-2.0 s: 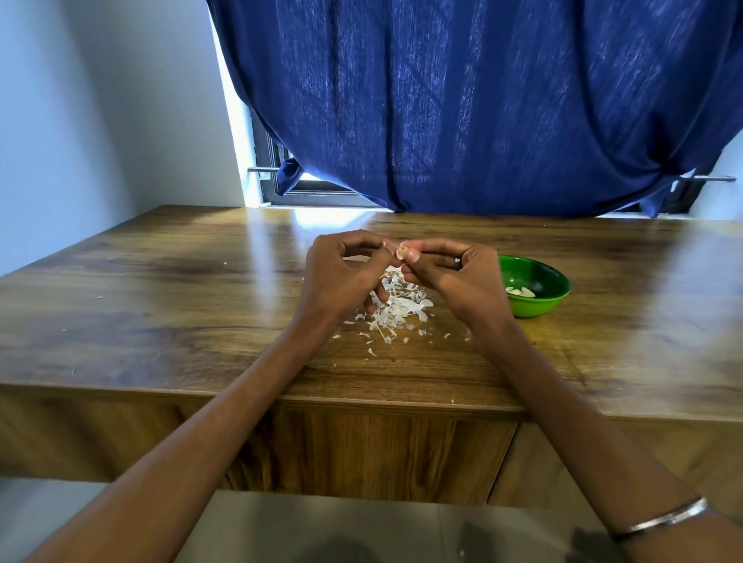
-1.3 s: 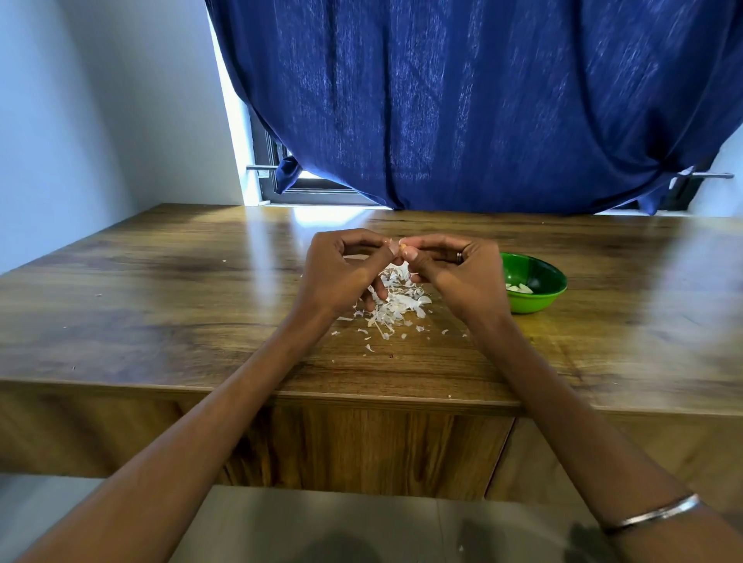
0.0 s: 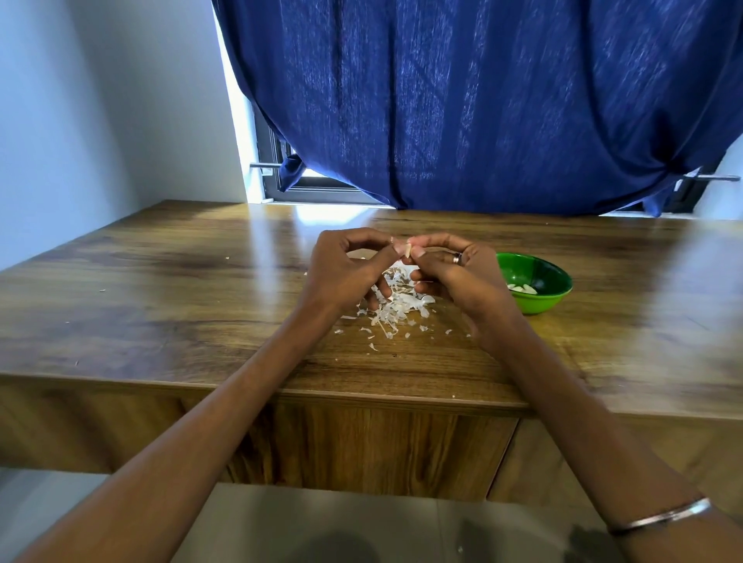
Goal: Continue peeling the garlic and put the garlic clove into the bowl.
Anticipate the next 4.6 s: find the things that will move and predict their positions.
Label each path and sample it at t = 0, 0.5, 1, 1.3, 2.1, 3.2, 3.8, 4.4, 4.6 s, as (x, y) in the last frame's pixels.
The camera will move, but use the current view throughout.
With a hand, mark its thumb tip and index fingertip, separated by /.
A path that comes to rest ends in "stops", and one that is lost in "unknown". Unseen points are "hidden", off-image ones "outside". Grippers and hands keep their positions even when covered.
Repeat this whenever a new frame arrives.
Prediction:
left hand: (401, 247)/(399, 249) (398, 246)/(396, 248) (398, 245)/(394, 250) (404, 250)/(395, 248) (385, 244)/(385, 249) (380, 258)/(392, 255) (396, 247)/(396, 254) (387, 240)/(394, 249) (388, 253)/(394, 248)
right hand: (411, 253)/(410, 244) (414, 250)/(410, 243) (416, 251)/(411, 240) (410, 253)/(406, 240) (403, 252)/(404, 241) (402, 263)/(406, 256) (412, 252)/(405, 247) (403, 267)/(404, 258) (406, 270)/(404, 257)

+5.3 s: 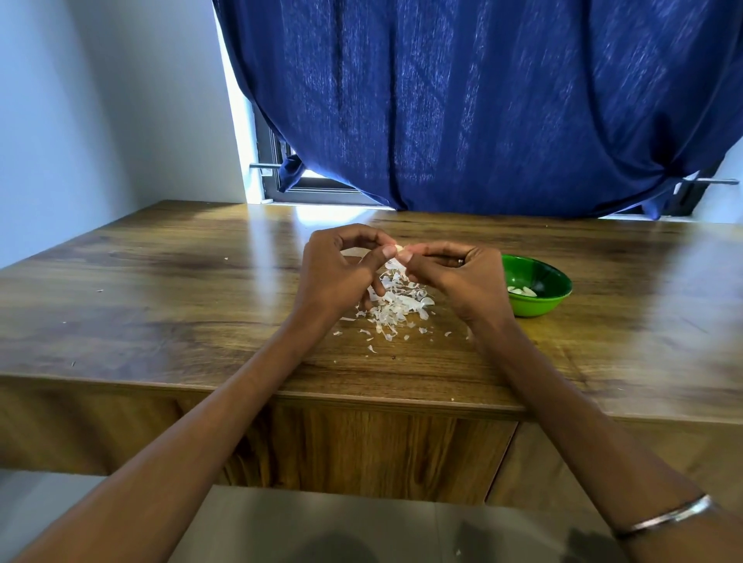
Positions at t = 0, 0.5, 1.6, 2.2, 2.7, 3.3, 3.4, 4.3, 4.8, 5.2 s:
small garlic clove: (399, 250) (404, 249) (530, 272) hidden hidden hidden hidden hidden hidden hidden
left hand: (390, 249)/(389, 250) (398, 250)/(395, 246) (387, 234)/(385, 264) (337, 236)/(344, 237) (309, 263)/(326, 245) (355, 267)/(364, 266) (361, 256)/(369, 265) (355, 251)/(367, 248) (379, 266)/(381, 260) (378, 263)/(386, 255)
right hand: (401, 259)/(409, 251) (407, 260)/(405, 257) (537, 269)/(537, 268) (491, 247)/(469, 248) (381, 273)/(360, 264) (415, 279)/(393, 278) (413, 277)/(395, 275) (395, 260)/(387, 255) (390, 261)/(383, 260) (386, 276)/(378, 259)

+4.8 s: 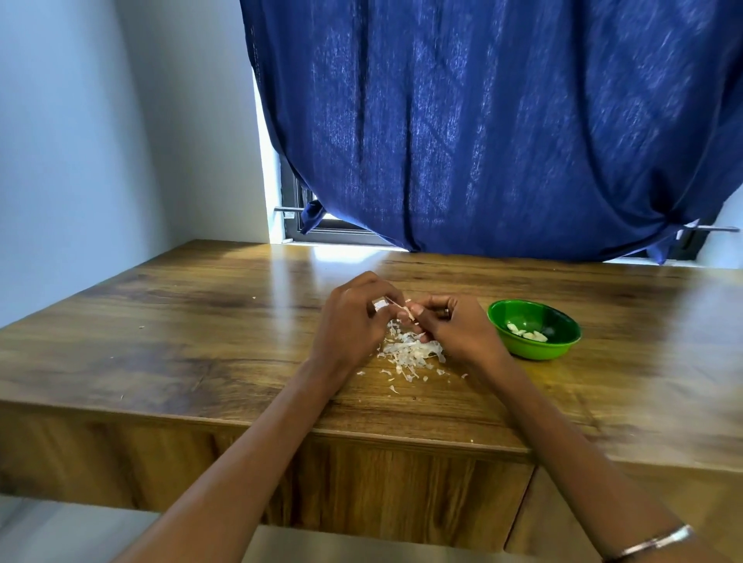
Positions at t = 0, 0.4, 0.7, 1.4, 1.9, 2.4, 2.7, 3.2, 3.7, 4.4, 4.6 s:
garlic clove with papery skin: (409, 311) (406, 309) (408, 313) (408, 304) (412, 300) (424, 294) (415, 303) (418, 308) (413, 308) (416, 299) (415, 299)
left hand: (399, 310)/(401, 304) (398, 307)/(406, 301) (404, 311)/(404, 308) (392, 300)/(406, 302) (395, 292)/(405, 288) (410, 305)/(415, 282) (396, 301)/(411, 290) (410, 304)/(413, 297) (409, 308)/(415, 304) (404, 295)/(414, 295) (397, 295)/(411, 293)
right hand: (410, 306)/(403, 305) (405, 320)/(399, 304) (410, 317)/(404, 311) (411, 308)/(406, 305) (416, 309)/(412, 296) (422, 300)/(418, 297) (415, 308)/(409, 306) (419, 308)/(414, 308) (413, 316)/(413, 311) (418, 310)/(416, 305) (419, 308)/(415, 298)

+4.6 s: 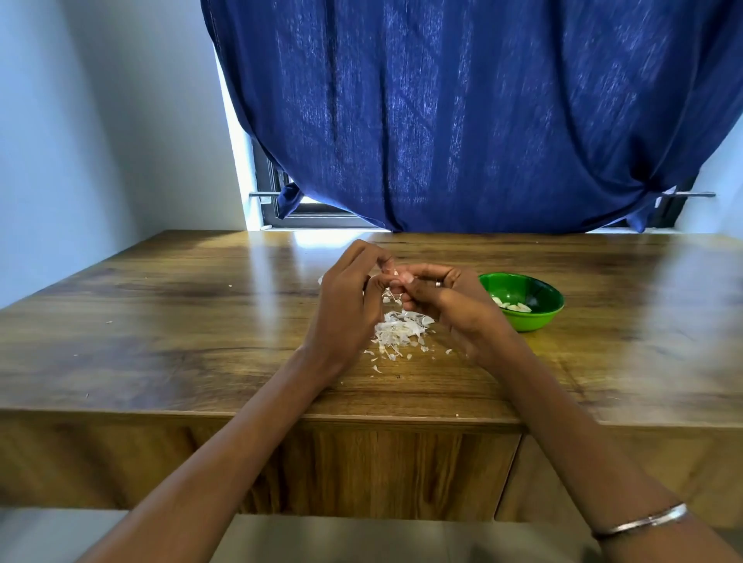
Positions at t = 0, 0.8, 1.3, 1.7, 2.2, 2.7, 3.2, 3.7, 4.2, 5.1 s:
left hand: (376, 272)/(390, 269) (404, 285)/(394, 273) (382, 271)/(389, 266) (395, 279)/(395, 272) (391, 284)/(383, 294) (390, 265)/(388, 273) (402, 268)/(393, 268) (404, 270)/(395, 269) (400, 267)/(393, 269) (395, 268)/(393, 272)
right hand: (399, 284)/(394, 274) (405, 278)/(403, 272) (404, 278)/(404, 267) (406, 276)/(407, 272) (399, 279)/(405, 282) (396, 270)/(399, 272) (392, 271)/(392, 271) (393, 276)/(393, 279) (390, 270)/(393, 274) (388, 272)/(395, 284)

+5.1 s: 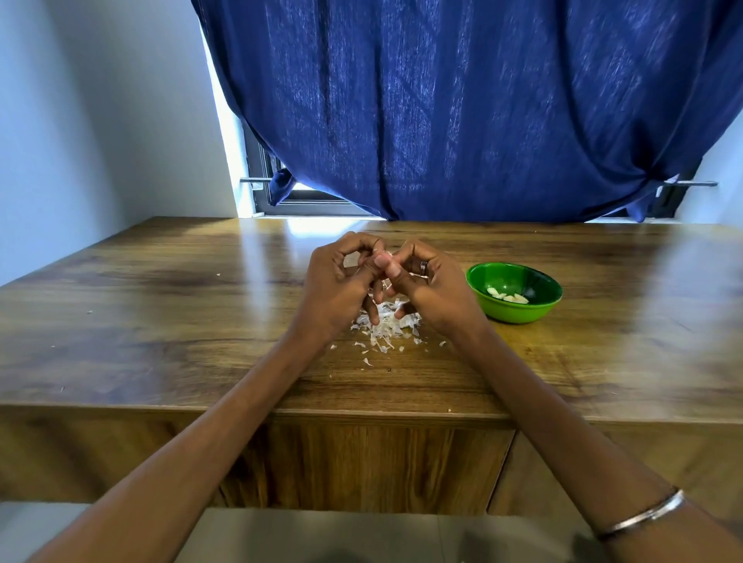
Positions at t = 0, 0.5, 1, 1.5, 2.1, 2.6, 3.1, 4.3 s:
left hand: (388, 257)/(386, 261) (383, 253)/(383, 252) (387, 249)/(387, 251) (385, 248)/(382, 252) (374, 243)/(381, 248) (386, 249)/(381, 251) (385, 256)/(381, 257) (381, 256)/(380, 256)
right hand: (380, 261)/(387, 273) (395, 256)/(390, 252) (394, 257)/(393, 252) (392, 257)/(394, 254) (393, 258)/(397, 255) (390, 259)/(400, 261) (387, 267)/(394, 259) (389, 269)/(395, 259)

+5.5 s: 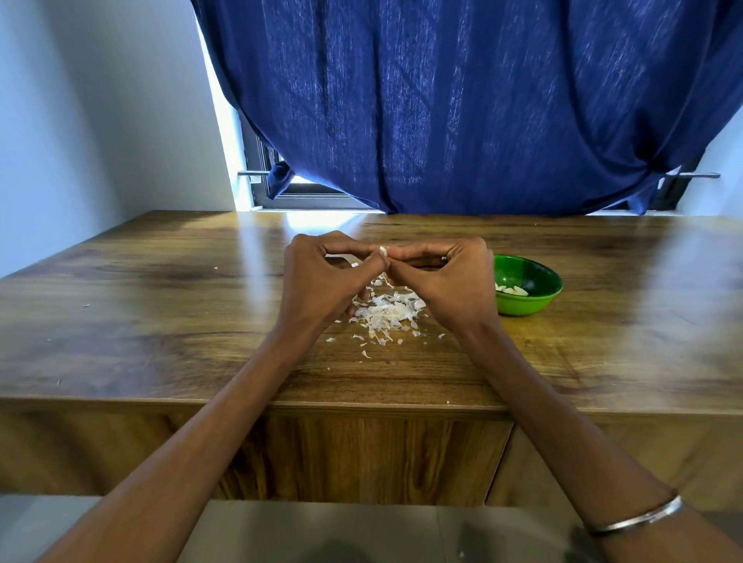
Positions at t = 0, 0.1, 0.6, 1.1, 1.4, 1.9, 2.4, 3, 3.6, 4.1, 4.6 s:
left hand: (378, 254)/(379, 253) (376, 253)/(378, 253) (377, 250)/(375, 252) (379, 251)/(373, 253) (374, 249)/(374, 252) (379, 247)/(379, 251) (375, 247)/(375, 252) (374, 232)/(378, 251) (380, 248)/(376, 253) (380, 255)/(374, 259) (381, 260)/(374, 264)

